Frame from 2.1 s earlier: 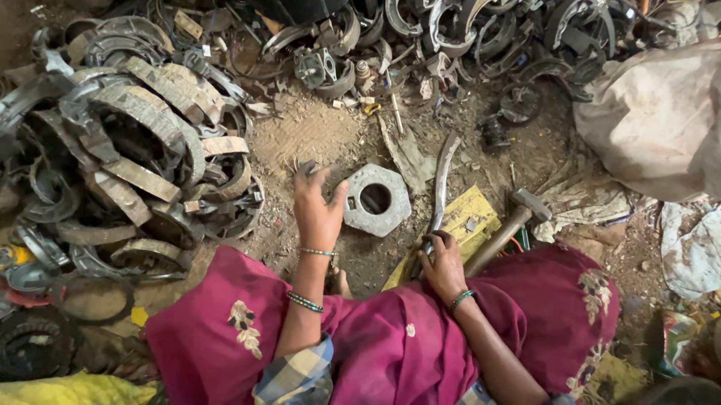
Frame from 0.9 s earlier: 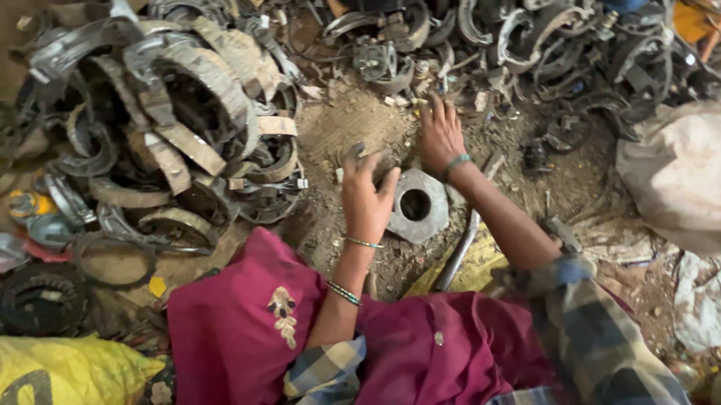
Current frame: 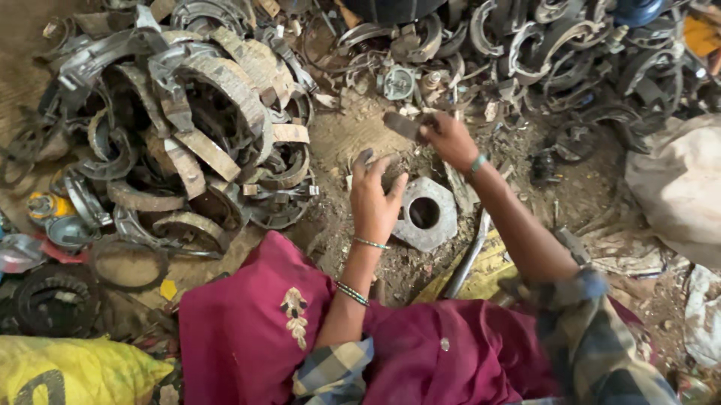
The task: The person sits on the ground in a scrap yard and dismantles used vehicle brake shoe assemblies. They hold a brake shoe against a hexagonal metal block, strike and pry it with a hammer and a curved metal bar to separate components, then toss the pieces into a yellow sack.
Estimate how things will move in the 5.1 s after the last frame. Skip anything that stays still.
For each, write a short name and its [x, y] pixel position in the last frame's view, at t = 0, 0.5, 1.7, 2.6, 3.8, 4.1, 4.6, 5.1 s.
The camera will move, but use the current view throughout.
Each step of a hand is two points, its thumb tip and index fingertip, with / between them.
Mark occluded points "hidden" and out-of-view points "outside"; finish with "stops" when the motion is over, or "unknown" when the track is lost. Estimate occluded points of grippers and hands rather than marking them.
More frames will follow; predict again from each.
wooden-handled hammer: [567, 243] [567, 243] [541, 251] [539, 256] [520, 241] [590, 235] [581, 236] [487, 247]
curved brake shoe: [407, 126] [452, 212] [425, 212] stops
left hand: [406, 176]/[391, 156] [447, 234]/[440, 208] [406, 229]/[406, 208] [405, 228]/[404, 214] [407, 225]/[409, 217] [405, 231]/[405, 223] [410, 229]/[409, 221] [407, 223]/[408, 215]
right hand: [418, 127]/[419, 122] [455, 219]/[445, 208] [501, 241]/[502, 242] [542, 229]/[522, 234] [478, 272]/[497, 259] [502, 257]/[527, 250] [507, 262]/[535, 251] [457, 276]/[473, 264]

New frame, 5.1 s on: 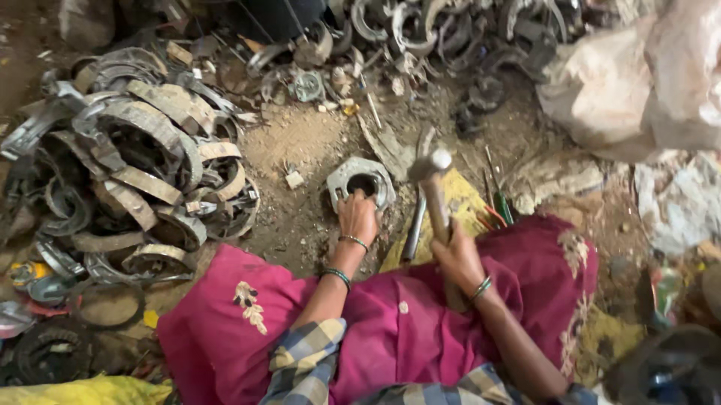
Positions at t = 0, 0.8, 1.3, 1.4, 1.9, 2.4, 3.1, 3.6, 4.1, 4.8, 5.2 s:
wooden-handled hammer: [436, 202] [440, 201] [459, 185] [418, 207] [637, 169] [453, 203] [436, 210] [568, 169] [499, 183] [447, 202] [528, 180]
left hand: [377, 211]/[375, 203] [376, 212]/[374, 204] [374, 213]/[372, 209] [368, 207]/[370, 207] [375, 207]/[374, 199] [376, 206]/[375, 191] [365, 202]/[367, 189] [377, 203]/[380, 187] [377, 199]/[377, 190] [375, 197]/[373, 195] [377, 209]/[378, 194]
right hand: [431, 242]/[443, 227] [439, 243]/[452, 228] [441, 224]/[447, 215] [416, 239]/[426, 225] [552, 196]/[562, 192] [451, 243]/[465, 220] [436, 247]/[445, 231] [491, 215]/[495, 214] [473, 234]/[488, 220] [448, 245]/[462, 222] [472, 229]/[488, 216]

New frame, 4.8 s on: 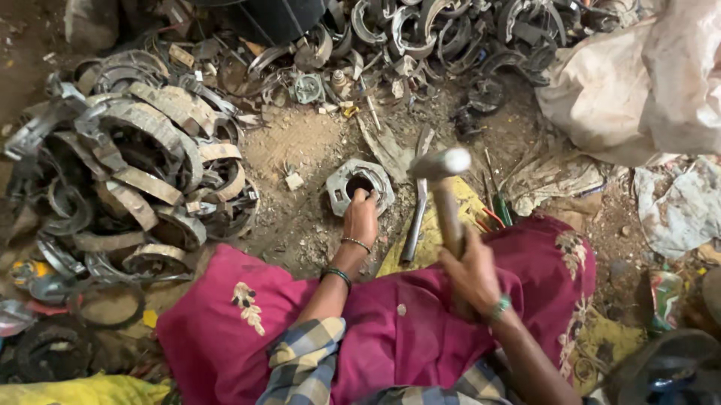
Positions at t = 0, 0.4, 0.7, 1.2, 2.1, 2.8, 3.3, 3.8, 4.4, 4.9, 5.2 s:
wooden-handled hammer: [446, 205] [526, 183] [435, 208] [449, 198] [429, 220] [429, 221] [427, 219] [426, 218] [561, 171] [479, 178] [541, 164]
curved brake shoe: [372, 185] [373, 186] [361, 183] [372, 188] [363, 199] [360, 194] [361, 194] [370, 193] stops
left hand: [375, 199]/[373, 198] [377, 211]/[377, 197] [369, 206]/[368, 198] [376, 209]/[373, 210] [375, 201]/[371, 190] [361, 219]/[354, 203] [362, 216]/[359, 212] [363, 213]/[364, 206] [370, 210]/[370, 209] [369, 208]/[371, 205] [370, 211]/[369, 213]
right hand: [447, 248]/[462, 225] [471, 231]/[487, 219] [439, 252]/[453, 235] [436, 237]/[448, 216] [428, 245]/[431, 239] [428, 244]/[431, 240] [427, 243]/[430, 241] [424, 239]/[428, 237] [482, 216]/[496, 205] [460, 228]/[476, 211] [476, 209]/[479, 211]

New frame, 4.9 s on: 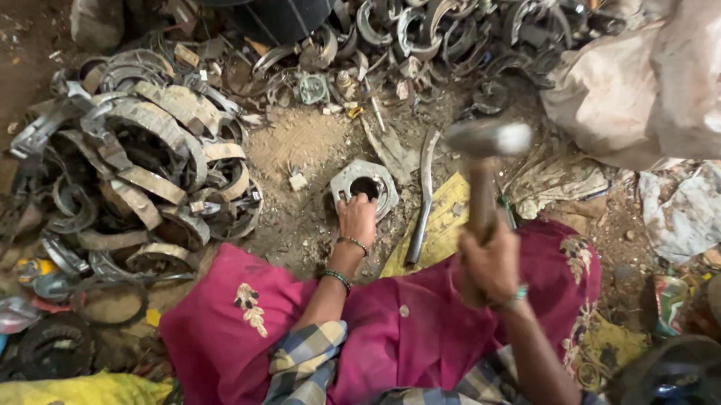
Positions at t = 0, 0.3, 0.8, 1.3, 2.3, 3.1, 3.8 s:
wooden-handled hammer: [483, 180] [546, 167] [522, 165] [431, 207] [475, 193] [445, 202] [428, 211]
right hand: [463, 230]/[479, 214] [480, 212]/[482, 214] [490, 216]/[508, 204] [426, 235]/[439, 225] [464, 241]/[477, 226] [444, 246]/[458, 234] [428, 244]/[439, 231]

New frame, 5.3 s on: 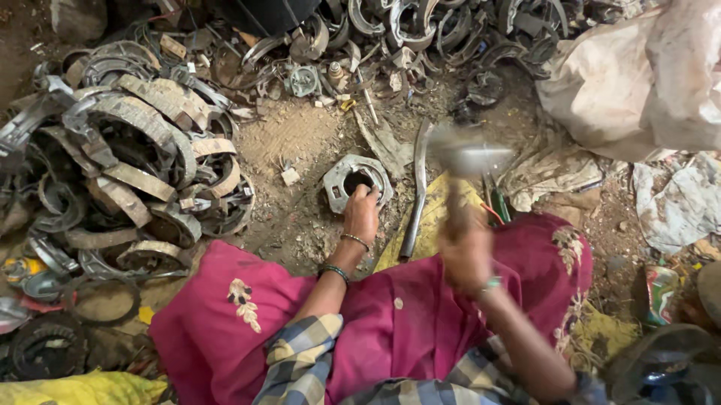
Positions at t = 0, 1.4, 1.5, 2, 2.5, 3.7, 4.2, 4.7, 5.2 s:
wooden-handled hammer: [461, 191] [465, 201] [472, 202] [468, 205] stops
curved brake shoe: [371, 180] [369, 179] [370, 178] [384, 184] [418, 208] [400, 231] [401, 228] [359, 199] [360, 185]
left hand: [377, 205]/[377, 189] [377, 207]/[370, 185] [378, 206]/[371, 185] [379, 198]/[382, 188] [403, 221]/[406, 208] [360, 198]/[353, 177] [389, 201]/[379, 193] [369, 196]/[371, 192] [360, 181]/[362, 175]
right hand: [450, 231]/[460, 216] [451, 209]/[450, 212] [458, 206]/[455, 209] [429, 215]/[451, 185] [439, 216]/[436, 202] [413, 237]/[410, 219] [414, 232]/[413, 215] [406, 224]/[418, 211] [397, 210]/[421, 205]

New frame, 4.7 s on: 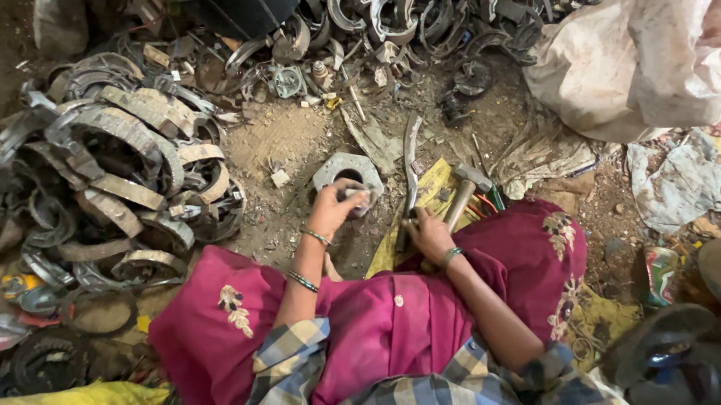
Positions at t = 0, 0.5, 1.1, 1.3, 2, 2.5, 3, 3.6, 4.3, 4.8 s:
curved metal bar: [411, 185] [412, 183] [412, 139] [373, 164] [377, 184] [378, 176] [378, 175] [388, 179] [402, 178] [378, 177]
curved brake shoe: [354, 197] [354, 183] [358, 184] [359, 185] [352, 184] [355, 190] [356, 185] [363, 181] [363, 189] [360, 192]
left hand: [363, 193]/[365, 189] [354, 179]/[356, 173] [358, 185]/[356, 180] [358, 185]/[356, 181] [342, 183]/[345, 181] [345, 190]/[341, 181] [356, 197]/[351, 173] [356, 193]/[350, 174] [357, 199]/[354, 186] [353, 194]/[354, 187]
right hand: [403, 219]/[414, 205] [392, 206]/[416, 200] [416, 225]/[424, 208] [409, 235]/[415, 217] [402, 238]/[408, 220] [399, 236]/[407, 218] [397, 231]/[403, 219] [405, 233]/[412, 224] [411, 231]/[418, 227] [405, 226]/[412, 216]

